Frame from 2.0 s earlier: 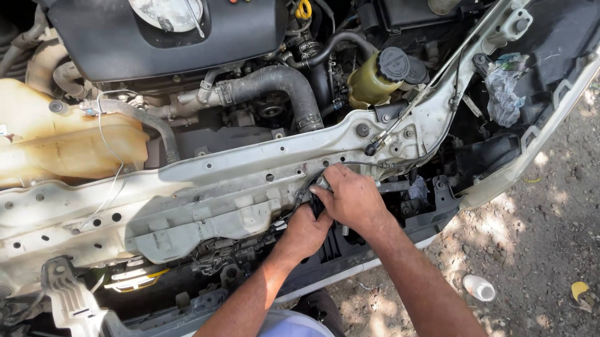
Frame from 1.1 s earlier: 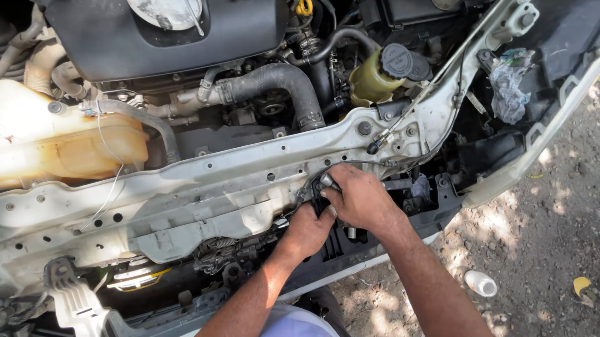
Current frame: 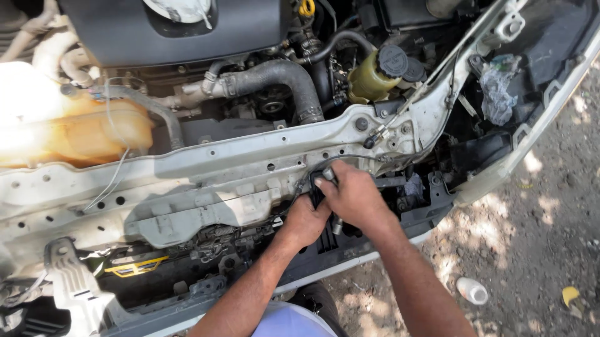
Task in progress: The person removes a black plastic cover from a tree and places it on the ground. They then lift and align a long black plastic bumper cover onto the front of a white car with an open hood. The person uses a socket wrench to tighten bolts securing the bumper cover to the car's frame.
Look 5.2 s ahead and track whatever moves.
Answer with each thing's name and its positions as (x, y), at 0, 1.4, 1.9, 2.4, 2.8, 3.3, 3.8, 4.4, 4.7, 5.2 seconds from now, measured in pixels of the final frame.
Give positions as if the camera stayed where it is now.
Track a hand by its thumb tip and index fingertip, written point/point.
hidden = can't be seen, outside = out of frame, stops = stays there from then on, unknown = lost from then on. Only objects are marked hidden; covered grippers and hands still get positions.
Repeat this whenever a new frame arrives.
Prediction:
metal socket wrench: (334, 200) (354, 168) (337, 172) (333, 172) (339, 165) (341, 169) (340, 171) (336, 179) (334, 170) (339, 174)
right hand: (323, 179)/(336, 173) (346, 178)/(356, 159) (333, 172)/(323, 156) (322, 188)/(328, 179) (322, 162)/(328, 168) (343, 181)/(335, 163) (324, 173)/(344, 177) (334, 189)/(334, 173) (319, 173)/(339, 181) (347, 184)/(331, 168)

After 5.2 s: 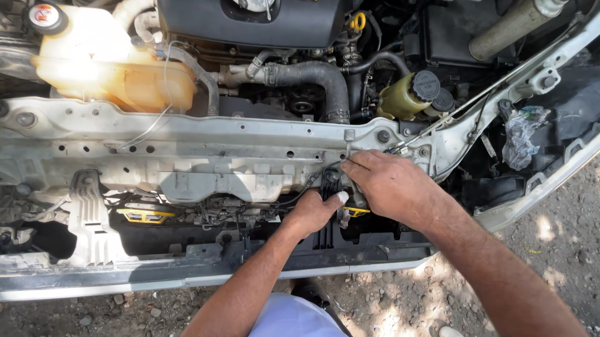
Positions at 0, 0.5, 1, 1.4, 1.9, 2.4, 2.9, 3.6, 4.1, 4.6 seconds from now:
metal socket wrench: (353, 168) (353, 170) (353, 176) (354, 171) (354, 171) (349, 168) (359, 179) (339, 172) (353, 174) (354, 184)
left hand: (344, 197)/(334, 207) (341, 198)/(328, 215) (341, 197)/(334, 205) (340, 197)/(334, 208) (343, 196)/(338, 204) (343, 197)/(337, 202) (344, 195)/(337, 200) (345, 198)/(340, 193) (344, 196)/(339, 194) (338, 214)/(322, 210)
right hand: (359, 179)/(348, 161) (334, 164)/(353, 167) (346, 172)/(355, 161) (338, 184)/(347, 171) (337, 164)/(356, 168) (348, 183)/(351, 168) (342, 173)/(361, 172) (333, 178)/(351, 172) (333, 164)/(348, 173) (335, 161)/(342, 155)

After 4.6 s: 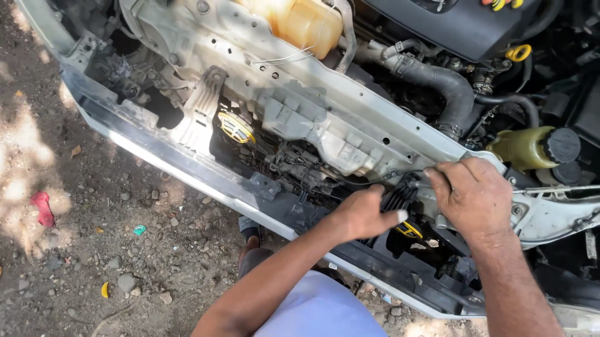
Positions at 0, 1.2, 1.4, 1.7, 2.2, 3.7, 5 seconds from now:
metal socket wrench: (442, 195) (428, 190) (428, 198) (430, 189) (422, 178) (425, 170) (424, 187)
left hand: (403, 217)/(383, 208) (245, 194)/(241, 177) (250, 200)/(245, 178) (251, 201)/(246, 176) (313, 211)/(316, 201) (319, 213)/(323, 210) (410, 227)/(430, 180)
right hand: (435, 165)/(448, 162) (433, 201)/(421, 175) (433, 202)/(426, 180) (421, 185)/(436, 184) (415, 175)/(428, 187) (417, 172)/(422, 177) (438, 165)/(460, 156)

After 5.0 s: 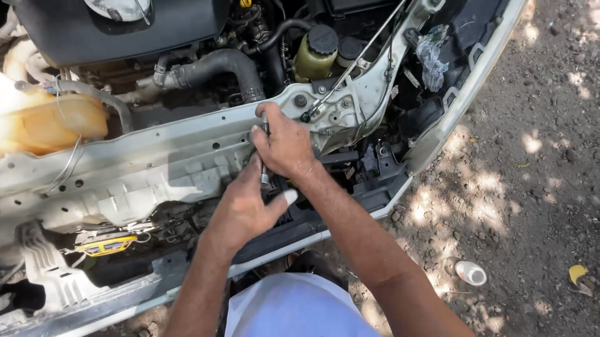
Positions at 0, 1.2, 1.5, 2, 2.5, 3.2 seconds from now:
metal socket wrench: (265, 150) (263, 140) (262, 135) (256, 145) (256, 139) (277, 140)
left hand: (277, 188)/(258, 144) (264, 106)/(254, 98) (255, 126)/(249, 129) (286, 177)/(284, 174) (290, 174)/(286, 177) (288, 171)/(290, 171)
right hand: (256, 127)/(263, 107) (287, 171)/(266, 154) (277, 156)/(257, 146) (271, 153)/(251, 146) (255, 159)/(263, 148) (258, 124)/(254, 124)

